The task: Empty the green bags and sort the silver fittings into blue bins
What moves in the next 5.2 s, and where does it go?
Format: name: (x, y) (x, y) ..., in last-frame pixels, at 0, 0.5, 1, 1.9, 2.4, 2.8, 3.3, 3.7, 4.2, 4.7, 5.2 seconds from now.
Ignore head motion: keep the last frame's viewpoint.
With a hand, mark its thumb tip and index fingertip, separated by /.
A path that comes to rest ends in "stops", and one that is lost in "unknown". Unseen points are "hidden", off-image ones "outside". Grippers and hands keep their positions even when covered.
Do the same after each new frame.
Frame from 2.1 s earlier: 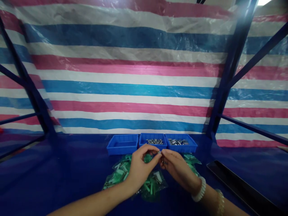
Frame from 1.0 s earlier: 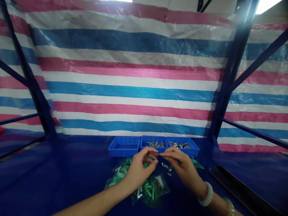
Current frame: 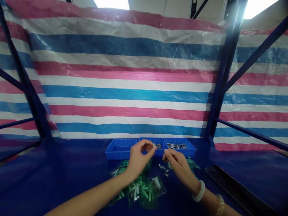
small silver fitting: (160, 166) (159, 165) (157, 161) (156, 160) hidden hidden hidden hidden hidden hidden hidden
small silver fitting: (164, 169) hidden hidden hidden hidden (159, 162) (159, 163) (158, 161) hidden hidden hidden
small silver fitting: hidden hidden hidden hidden hidden hidden hidden hidden hidden (159, 158) (156, 164)
left hand: (156, 147)/(154, 147) (148, 153)/(151, 151) (158, 162)/(154, 159) (158, 161)/(158, 161) (150, 146)/(153, 139) (150, 161)/(155, 156) (157, 167)/(158, 162) (158, 164)/(159, 162) (148, 148)/(151, 141) (147, 158)/(152, 152) (157, 171)/(155, 164)
right hand: (164, 150)/(164, 162) (160, 166)/(159, 166) (159, 161)/(154, 159) (158, 156)/(156, 168) (163, 166)/(161, 163) (159, 166)/(158, 161) (160, 164)/(158, 162) (159, 160)/(158, 168) (166, 164)/(162, 163) (161, 160)/(157, 159) (159, 165)/(156, 166)

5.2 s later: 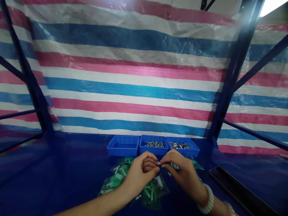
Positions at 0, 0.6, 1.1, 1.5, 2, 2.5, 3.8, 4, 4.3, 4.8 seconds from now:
small silver fitting: (159, 163) (157, 146) hidden hidden hidden hidden hidden hidden hidden hidden
small silver fitting: hidden (171, 172) (169, 172) (166, 159) (165, 161) (162, 145) hidden hidden hidden hidden
small silver fitting: (170, 173) (170, 173) (170, 173) (170, 173) (170, 173) (170, 173) (162, 166) (161, 139) hidden hidden
green plastic bag of fittings: (195, 165) (195, 165) (195, 165) (195, 165) (195, 165) (195, 165) (195, 165) (195, 165) (195, 165) (190, 169)
green plastic bag of fittings: hidden hidden hidden hidden hidden hidden hidden (193, 179) (193, 179) (196, 187)
left hand: (160, 170)/(158, 163) (157, 147)/(158, 145) (153, 154)/(159, 149) (157, 166)/(163, 160) (167, 169)/(165, 161) (159, 146)/(163, 144) (163, 168)/(162, 167) (160, 143)/(163, 137) (155, 146)/(159, 135) (135, 151)/(136, 143)
right hand: (162, 164)/(160, 165) (169, 152)/(167, 163) (172, 172)/(170, 173) (167, 159)/(166, 158) (166, 158)/(168, 165) (170, 151)/(168, 160) (162, 161)/(162, 172) (176, 144)/(172, 152) (186, 149)/(186, 153) (179, 174)/(178, 161)

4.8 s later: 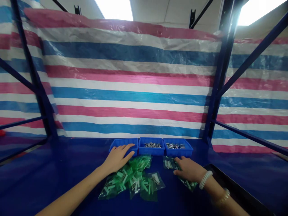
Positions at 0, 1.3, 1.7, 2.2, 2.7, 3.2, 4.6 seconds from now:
small silver fitting: hidden (167, 158) (162, 159) (157, 161) hidden hidden hidden
green plastic bag of fittings: (184, 166) (168, 171) stops
green plastic bag of fittings: (189, 181) (186, 187) stops
left hand: (134, 151)/(135, 144) (151, 158)/(153, 146) (154, 163)/(156, 156) (160, 165)/(158, 159) (153, 142)/(156, 135) (143, 148)/(148, 142) (160, 142)/(160, 140)
right hand: (175, 171)/(174, 161) (170, 159)/(168, 159) (162, 160)/(161, 157) (158, 158)/(158, 167) (169, 157)/(167, 157) (169, 157)/(168, 158) (170, 148)/(168, 160)

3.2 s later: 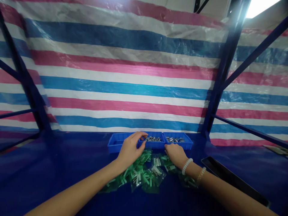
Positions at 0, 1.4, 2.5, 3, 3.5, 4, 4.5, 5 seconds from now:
green plastic bag of fittings: (157, 161) (157, 161) (157, 162) (158, 163) (160, 158) (160, 163) (130, 139) (130, 139)
left hand: (144, 142)/(148, 136) (161, 136)/(161, 133) (142, 145)/(146, 139) (156, 158)/(153, 153) (153, 171)/(159, 176) (154, 164)/(157, 160) (131, 135)/(130, 134) (139, 144)/(137, 142)
right hand: (168, 150)/(167, 151) (172, 142)/(169, 153) (157, 164)/(159, 155) (160, 154)/(160, 154) (171, 161)/(167, 166) (166, 160)/(163, 155) (167, 147)/(166, 146) (167, 148)/(165, 147)

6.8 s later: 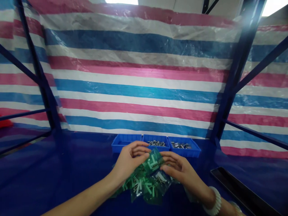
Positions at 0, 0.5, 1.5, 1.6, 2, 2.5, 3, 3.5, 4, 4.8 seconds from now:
green plastic bag of fittings: (153, 161) (158, 166) (134, 135) (132, 139) (132, 141) (132, 142) (132, 142) (132, 142) (132, 142) hidden
green plastic bag of fittings: hidden hidden (140, 161) (140, 161) (140, 161) (143, 155) (143, 153) (159, 165) (161, 167) (132, 142)
left hand: (149, 154)/(148, 145) (155, 161)/(153, 156) (132, 133)/(132, 130) (133, 134)/(133, 132) (138, 141)/(137, 134) (143, 159)/(145, 152) (149, 153)/(149, 152) (155, 169)/(154, 167) (152, 166)/(153, 165) (150, 163)/(148, 156)
right hand: (163, 167)/(159, 155) (163, 167)/(164, 167) (174, 154)/(172, 148) (174, 151)/(172, 146) (175, 150)/(174, 145) (174, 152)/(172, 146) (170, 154)/(169, 148) (163, 170)/(164, 170) (170, 171)/(168, 166) (173, 153)/(171, 152)

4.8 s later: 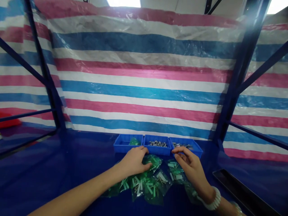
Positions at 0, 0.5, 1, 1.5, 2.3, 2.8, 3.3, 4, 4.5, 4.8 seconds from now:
green plastic bag of fittings: (153, 161) (159, 165) (165, 171) (144, 134) (134, 141) (134, 141) (134, 141) hidden hidden hidden
green plastic bag of fittings: hidden hidden hidden (147, 165) (150, 164) (160, 162) (165, 167) (136, 141) stops
left hand: (151, 163)/(149, 156) (157, 157)/(157, 155) (153, 173)/(160, 180) (140, 137)/(138, 137) (152, 175)/(153, 163) (158, 158)/(155, 160) (152, 172)/(158, 180) (134, 139)/(133, 137) (156, 173)/(157, 158) (154, 163)/(160, 156)
right hand: (174, 154)/(172, 153) (163, 167)/(161, 163) (178, 169)/(175, 177) (173, 158)/(171, 151) (171, 156)/(170, 154) (166, 162)/(164, 157) (173, 169)/(172, 176) (174, 157)/(171, 158) (163, 165)/(164, 167) (163, 164)/(162, 161)

